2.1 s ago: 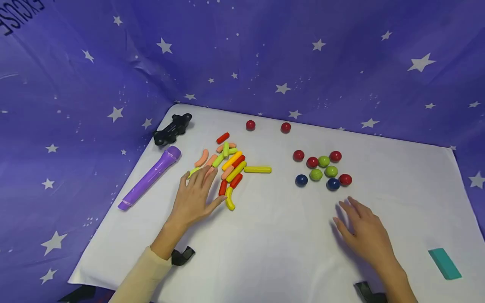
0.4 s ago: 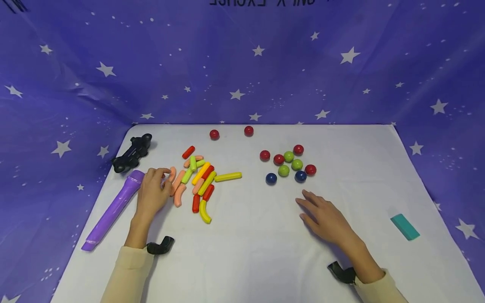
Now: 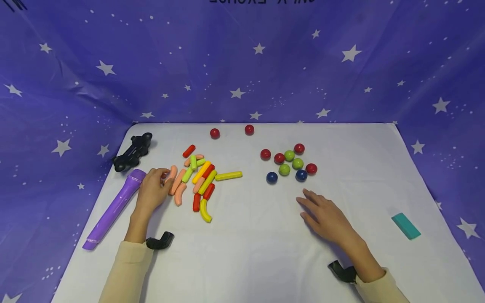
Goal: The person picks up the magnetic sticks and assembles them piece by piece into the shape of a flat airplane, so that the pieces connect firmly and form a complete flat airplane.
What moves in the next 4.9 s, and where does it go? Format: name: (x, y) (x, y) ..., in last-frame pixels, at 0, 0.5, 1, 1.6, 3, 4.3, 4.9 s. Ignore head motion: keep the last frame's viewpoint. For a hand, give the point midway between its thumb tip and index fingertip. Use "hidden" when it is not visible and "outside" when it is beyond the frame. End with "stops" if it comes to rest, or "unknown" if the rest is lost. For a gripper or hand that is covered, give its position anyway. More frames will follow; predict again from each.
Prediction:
pink curved magnetic stick: (172, 173) (188, 173) (238, 218) (239, 222) stops
pink curved magnetic stick: (194, 158) (194, 158) (194, 158) (194, 158) (184, 149) (227, 203) (230, 202)
left hand: (167, 175) (187, 176) (233, 220) (199, 169) (182, 151) (227, 202) (229, 207)

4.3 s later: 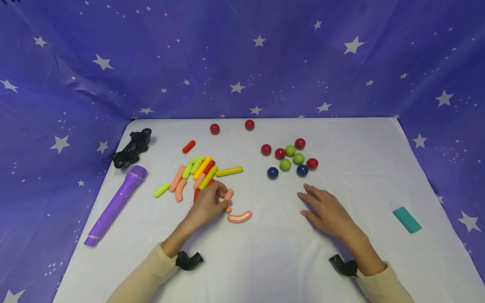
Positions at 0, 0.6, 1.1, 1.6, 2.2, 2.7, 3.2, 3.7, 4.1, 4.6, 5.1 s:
pink curved magnetic stick: (240, 219) (240, 219) (240, 219) (242, 218) (243, 212) (246, 213) (248, 209) (245, 214) (241, 218) stops
left hand: (228, 198) (230, 203) (230, 196) (245, 221) (243, 212) (242, 212) (230, 198) (229, 190) (233, 189) (234, 193) (234, 196)

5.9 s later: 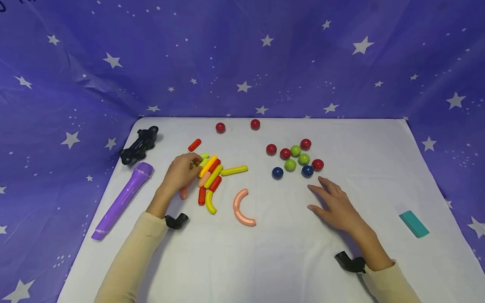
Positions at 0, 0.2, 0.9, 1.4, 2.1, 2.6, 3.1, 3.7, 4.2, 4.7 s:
short lime green magnetic stick: (203, 162) (204, 162) (202, 167) (203, 165) (254, 178) (260, 188) stops
left hand: (200, 164) (201, 164) (195, 165) (200, 167) (252, 181) (259, 191) (248, 193) (245, 192) (218, 164) (193, 171)

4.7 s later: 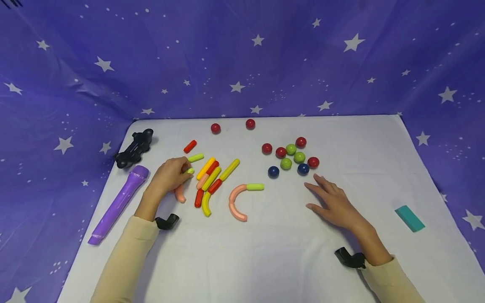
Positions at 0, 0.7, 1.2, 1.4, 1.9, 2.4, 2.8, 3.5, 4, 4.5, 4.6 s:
short lime green magnetic stick: (189, 171) (214, 173) (248, 199) (261, 214) (256, 220) stops
dark blue magnetic ball: (274, 172) (274, 172) (274, 172) (274, 172) (274, 172) (274, 172) (274, 172) (272, 173) (267, 188) stops
left hand: (188, 173) (217, 175) (250, 203) (263, 217) (259, 224) (250, 220) (242, 202) (237, 205) (233, 211) (232, 215) (232, 215)

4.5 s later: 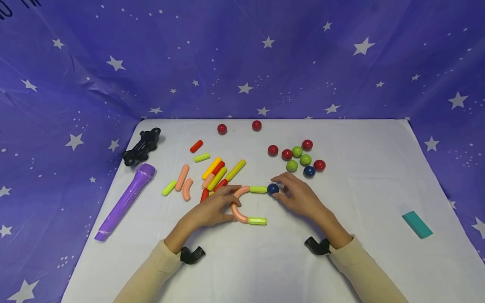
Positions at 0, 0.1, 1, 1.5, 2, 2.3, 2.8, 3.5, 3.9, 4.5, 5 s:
dark blue magnetic ball: (308, 172) (308, 172) (284, 208) (274, 221) stops
right hand: (273, 189) (280, 183) (283, 210) (272, 225) (270, 226) (269, 225) (268, 225) (269, 229) (269, 229) (270, 228) (297, 211)

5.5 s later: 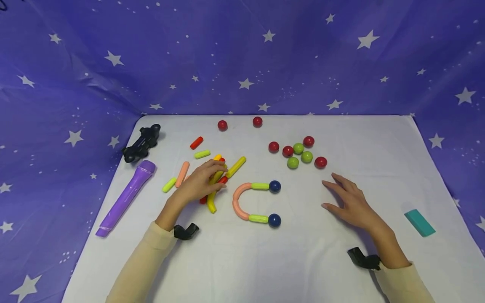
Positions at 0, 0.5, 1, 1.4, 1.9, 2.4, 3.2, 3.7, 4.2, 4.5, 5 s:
short lime green magnetic stick: (202, 154) (202, 154) (204, 150) (258, 161) (275, 172) (276, 173) stops
lime green magnetic ball: (293, 163) (293, 163) (293, 163) (293, 163) (293, 163) (293, 163) (279, 165) (277, 166) stops
red magnetic ball: (274, 147) (274, 147) (274, 147) (274, 147) (274, 147) (274, 147) (274, 147) (274, 147) (273, 146) (275, 136) (281, 123)
left hand: (224, 180) (196, 148) (206, 150) (257, 158) (275, 172) (275, 172) (277, 191) (278, 192) (277, 193) (275, 192) (273, 191)
right hand: (323, 196) (322, 195) (323, 195) (323, 195) (323, 195) (313, 185) (279, 166) (277, 165) (270, 158) (272, 152) (280, 151)

